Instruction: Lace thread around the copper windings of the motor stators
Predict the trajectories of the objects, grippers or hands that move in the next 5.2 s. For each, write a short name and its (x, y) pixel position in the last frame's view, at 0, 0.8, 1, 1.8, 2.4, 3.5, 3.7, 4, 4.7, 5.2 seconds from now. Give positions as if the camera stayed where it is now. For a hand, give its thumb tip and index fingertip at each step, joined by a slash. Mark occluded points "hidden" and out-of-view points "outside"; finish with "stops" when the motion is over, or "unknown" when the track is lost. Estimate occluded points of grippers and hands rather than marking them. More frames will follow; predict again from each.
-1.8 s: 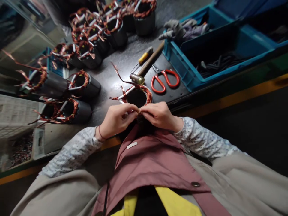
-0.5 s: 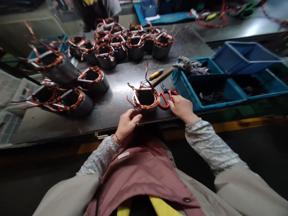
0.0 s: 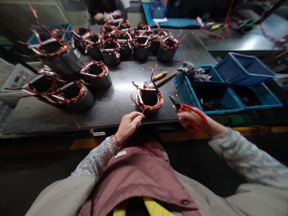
copper-wound motor stator: (150, 102) (150, 102) (150, 102) (101, 92) (102, 93) (91, 59) stops
copper-wound motor stator: (111, 52) (111, 52) (111, 52) (111, 52) (111, 52) (120, 63) (131, 83) (131, 96) (132, 101) (134, 101)
red-handled scissors: (188, 114) (165, 121) (177, 133) (164, 98) (168, 99) stops
left hand: (143, 116)/(145, 118) (141, 118)/(144, 121) (141, 127)/(146, 123) (108, 100)/(107, 93) (108, 100)/(105, 98) (96, 63)/(95, 51) (123, 88)/(126, 81) (136, 108)/(134, 104) (142, 112)/(142, 101) (141, 121)/(143, 113)
right hand: (173, 116)/(172, 113) (153, 122)/(155, 123) (163, 129)/(161, 124) (163, 92)/(164, 93) (130, 85)/(129, 84) (123, 68)/(118, 64) (136, 92)/(133, 90) (139, 90)/(134, 88) (195, 86)/(193, 86) unknown

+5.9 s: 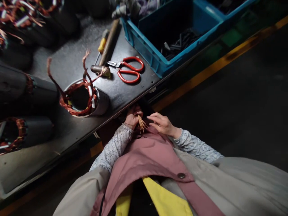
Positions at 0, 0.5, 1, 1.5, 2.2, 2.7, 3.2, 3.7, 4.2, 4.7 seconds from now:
copper-wound motor stator: (84, 99) (84, 99) (84, 99) (84, 99) (84, 99) (84, 99) (84, 99) (84, 99) (81, 103) (74, 107)
bundle of tan threads: (141, 122) (137, 121) (154, 109) (141, 120) hidden hidden hidden hidden hidden hidden
long tan lacing thread: hidden (147, 115) (186, 118) (166, 125) (162, 119) (151, 123) (133, 130) (102, 143) (98, 110) (103, 130)
left hand: (137, 104)/(137, 105) (131, 105)/(130, 107) (136, 100)/(138, 99) (123, 117)/(123, 116) unknown
right hand: (149, 122)/(145, 118) (161, 112)/(158, 115) (230, 120)/(230, 125) (177, 118)/(179, 122) (172, 119)/(174, 120) unknown

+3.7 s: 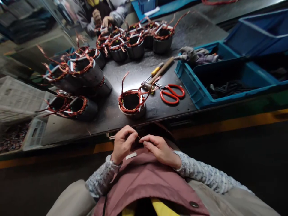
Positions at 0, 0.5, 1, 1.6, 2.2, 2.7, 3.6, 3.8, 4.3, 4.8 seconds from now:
long tan lacing thread: (139, 138) (145, 113) (142, 129) (138, 109) (139, 115) (138, 113) (137, 115) (136, 114) (138, 113) (141, 113)
left hand: (137, 132)/(137, 137) (137, 112)/(138, 108) (139, 128)/(139, 127) (132, 106)/(138, 105) (144, 122)/(143, 126) (145, 122)/(147, 124) (138, 119)/(140, 121) (135, 119)/(138, 118) (138, 118)/(140, 121) (140, 111)/(140, 111)
right hand: (144, 140)/(139, 139) (149, 105)/(148, 109) (143, 130)/(142, 135) (138, 113)/(137, 120) (142, 120)/(141, 124) (140, 115)/(143, 119) (135, 114)/(138, 116) (135, 112)/(138, 114) (136, 113)/(138, 116) (143, 115)/(139, 115)

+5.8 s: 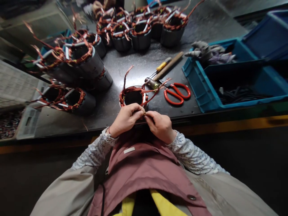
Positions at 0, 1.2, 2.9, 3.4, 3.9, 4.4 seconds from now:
long tan lacing thread: (145, 113) (155, 126) (172, 135) (162, 121) (149, 120) (151, 123)
left hand: (143, 112)/(144, 115) (143, 113)/(146, 114) (155, 131)/(168, 127) (143, 123)/(144, 122) (147, 130)/(144, 129) (149, 130)/(148, 128)
right hand: (146, 116)/(144, 115) (165, 140)/(159, 141) (179, 154)/(175, 161) (190, 127)/(184, 123) (145, 144)/(142, 130) (155, 130)/(154, 139)

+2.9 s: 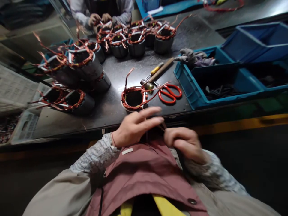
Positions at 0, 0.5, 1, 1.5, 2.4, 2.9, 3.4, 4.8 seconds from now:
long tan lacing thread: (163, 125) (155, 114) (144, 115) (145, 117) (141, 111) (139, 110) (143, 111) (146, 111)
left hand: (149, 122)/(160, 118) (138, 117)/(139, 116) (142, 123)/(139, 123) (143, 122)/(143, 121) (138, 102)/(138, 104) (136, 104)/(141, 105) (138, 102)/(142, 102) (140, 106)/(147, 97)
right hand: (169, 141)/(167, 148) (179, 120)/(174, 116) (140, 136)/(138, 125) (149, 124)/(149, 132) (143, 108)/(142, 114) (140, 110)/(142, 111) (147, 111)/(146, 113) (151, 114)/(149, 117)

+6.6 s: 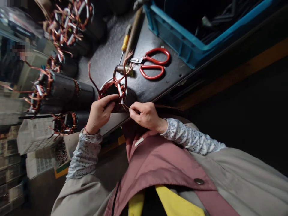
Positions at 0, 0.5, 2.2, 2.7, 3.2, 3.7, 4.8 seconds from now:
copper-wound motor stator: (117, 96) (115, 97) (113, 102) (112, 102) (112, 98) (108, 97) (108, 97)
long tan lacing thread: (126, 107) (130, 105) hidden (180, 125) (154, 137) (135, 106) (129, 109)
left hand: (115, 102)/(119, 97) (109, 94)/(112, 98) (126, 105)/(123, 101) (125, 104)/(126, 104) (120, 106)/(118, 102) (124, 119)/(128, 116) (101, 91)/(104, 97)

